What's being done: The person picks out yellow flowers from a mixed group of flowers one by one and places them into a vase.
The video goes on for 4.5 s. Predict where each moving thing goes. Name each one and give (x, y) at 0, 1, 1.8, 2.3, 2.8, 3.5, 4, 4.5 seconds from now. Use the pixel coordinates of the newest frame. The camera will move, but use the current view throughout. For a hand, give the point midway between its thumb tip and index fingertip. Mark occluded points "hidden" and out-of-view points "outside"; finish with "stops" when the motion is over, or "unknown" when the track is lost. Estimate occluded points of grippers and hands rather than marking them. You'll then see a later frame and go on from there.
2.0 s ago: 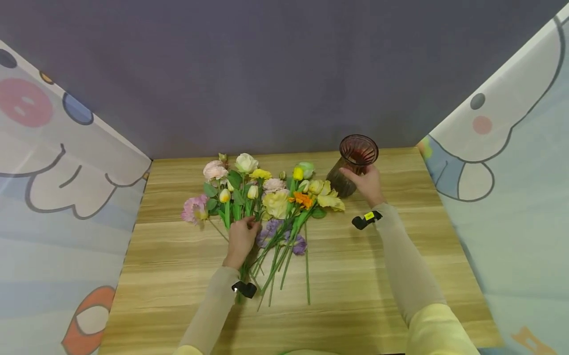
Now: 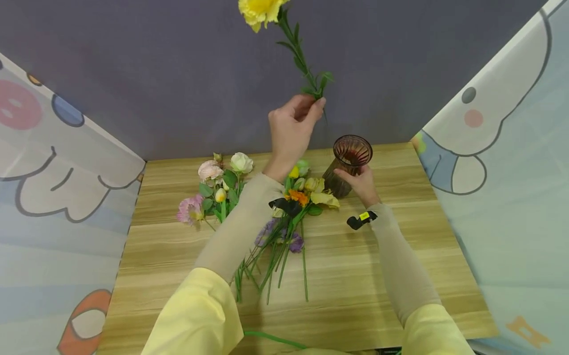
yellow carnation: (262, 10) (333, 68) (321, 93) stops
cream tulip: (310, 183) (310, 183) (310, 183) (310, 183) (310, 183) (310, 183) (313, 183) (323, 169)
left hand: (325, 98) (346, 134) (321, 178) (311, 204) (306, 217) (298, 217) (299, 209) (300, 198)

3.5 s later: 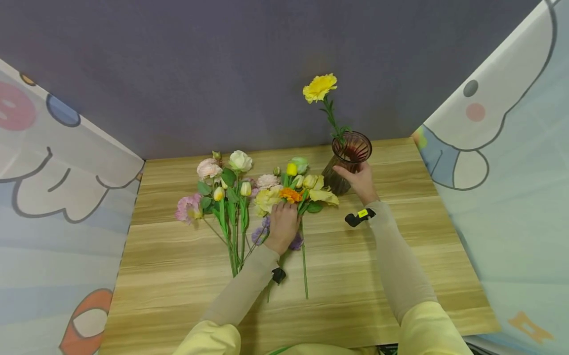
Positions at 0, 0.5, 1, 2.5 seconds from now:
cream tulip: (309, 181) (312, 180) (322, 166) (271, 65)
left hand: (297, 215) (298, 207) (299, 195) (292, 112)

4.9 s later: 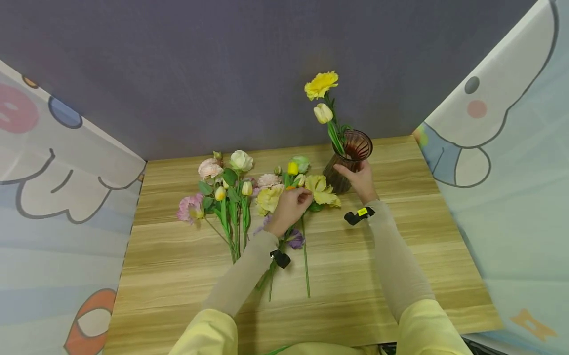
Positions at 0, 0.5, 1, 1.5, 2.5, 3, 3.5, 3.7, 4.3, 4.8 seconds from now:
large pale yellow iris: (323, 192) (323, 192) (323, 192) (323, 192) (330, 190) (333, 177) (333, 154) (331, 150) (302, 123) (261, 106)
left hand: (313, 196) (312, 205) (311, 209) (310, 209) (314, 205) (314, 192) (319, 176) (321, 171) (317, 139) (300, 121)

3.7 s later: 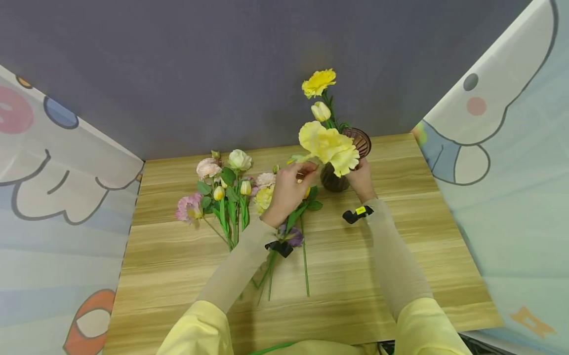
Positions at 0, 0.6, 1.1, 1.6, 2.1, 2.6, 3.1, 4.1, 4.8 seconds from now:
large pale yellow iris: (329, 149) (300, 122) (258, 105) (277, 104) (289, 122) (300, 131) (340, 149) stops
left hand: (319, 170) (314, 137) (297, 120) (308, 123) (315, 132) (325, 134) (328, 179) (292, 222) (284, 227)

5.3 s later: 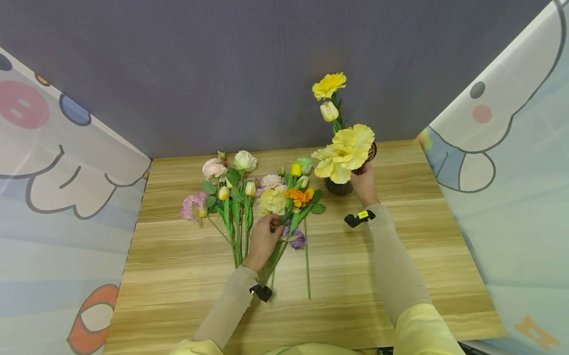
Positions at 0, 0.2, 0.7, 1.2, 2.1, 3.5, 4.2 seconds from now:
orange carnation: (297, 197) (297, 197) (297, 197) (294, 195) (286, 174) (236, 150) (216, 102)
left hand: (281, 226) (282, 227) (282, 227) (279, 224) (277, 207) (266, 174) (259, 113)

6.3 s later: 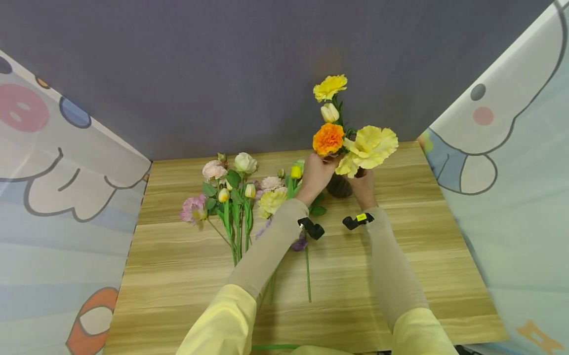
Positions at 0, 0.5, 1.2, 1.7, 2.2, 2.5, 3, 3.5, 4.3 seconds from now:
orange-yellow tulip: (309, 196) (309, 196) (309, 196) (309, 196) (309, 196) (309, 196) (310, 197) (312, 197) (318, 174)
left hand: (343, 155) (330, 170) (318, 201) (307, 214) (297, 226) (296, 225) (295, 222) (295, 221) (299, 207)

